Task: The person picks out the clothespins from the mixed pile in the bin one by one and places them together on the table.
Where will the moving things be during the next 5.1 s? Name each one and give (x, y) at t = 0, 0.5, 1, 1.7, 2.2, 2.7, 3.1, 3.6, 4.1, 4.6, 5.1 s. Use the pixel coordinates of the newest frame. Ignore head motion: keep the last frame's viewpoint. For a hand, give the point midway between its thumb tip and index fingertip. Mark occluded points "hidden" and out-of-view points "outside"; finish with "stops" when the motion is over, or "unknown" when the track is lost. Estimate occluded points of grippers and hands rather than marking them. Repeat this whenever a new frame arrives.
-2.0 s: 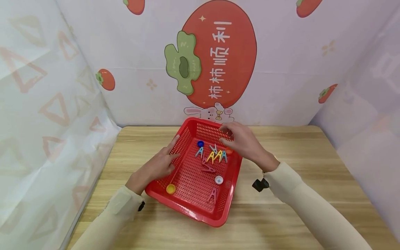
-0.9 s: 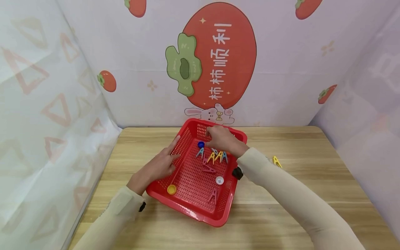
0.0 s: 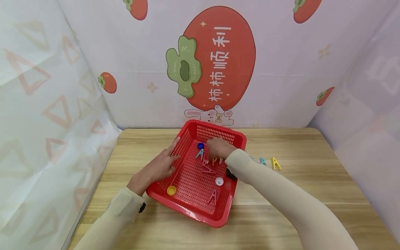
yellow clothespin: (214, 161) hidden hidden hidden hidden hidden hidden hidden (201, 152) (203, 149) (205, 147)
right hand: (208, 156) (205, 158) (205, 159) (203, 159) (202, 160) (202, 163) (202, 163) (202, 159) (201, 156) (202, 154) (204, 150)

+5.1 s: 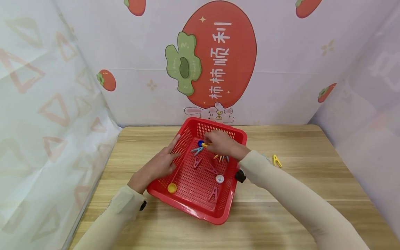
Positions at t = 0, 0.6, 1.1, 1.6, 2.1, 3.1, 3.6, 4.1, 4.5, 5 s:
yellow clothespin: (205, 145) (211, 143) (217, 142) (220, 142) (225, 142) (243, 141) (257, 141) (266, 142) (274, 145) (281, 148)
right hand: (204, 148) (212, 146) (220, 144) (223, 144) (228, 144) (247, 142) (260, 143) (271, 143) (278, 147) (285, 149)

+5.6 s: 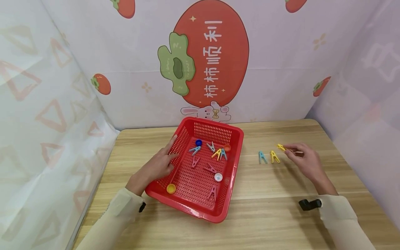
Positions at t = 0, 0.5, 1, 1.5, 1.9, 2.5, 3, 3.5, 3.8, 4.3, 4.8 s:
yellow clothespin: (282, 148) (283, 149) (283, 151) (284, 154) (284, 154) (284, 154) stops
right hand: (287, 150) (288, 151) (288, 152) (287, 156) (286, 156) (286, 156) (286, 156) (290, 154) (288, 151) (284, 147) (279, 145)

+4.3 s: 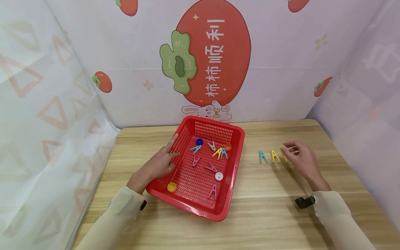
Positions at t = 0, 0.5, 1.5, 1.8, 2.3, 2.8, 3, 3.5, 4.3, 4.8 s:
right hand: (285, 147) (279, 145) (273, 142) (273, 142) (271, 142) (270, 142) (269, 142) (265, 143) (261, 144) (259, 144)

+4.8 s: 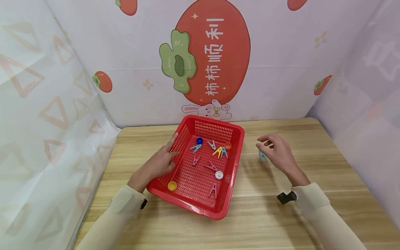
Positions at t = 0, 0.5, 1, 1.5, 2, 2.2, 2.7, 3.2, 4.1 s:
right hand: (259, 143) (257, 144) (254, 144) (249, 144) (247, 145) (246, 145) (244, 144) (242, 144) (231, 141)

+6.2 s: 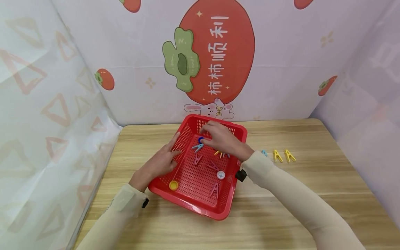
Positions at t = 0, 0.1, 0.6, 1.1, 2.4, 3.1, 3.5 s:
right hand: (200, 139) (198, 140) (194, 142) (193, 150) (194, 157) stops

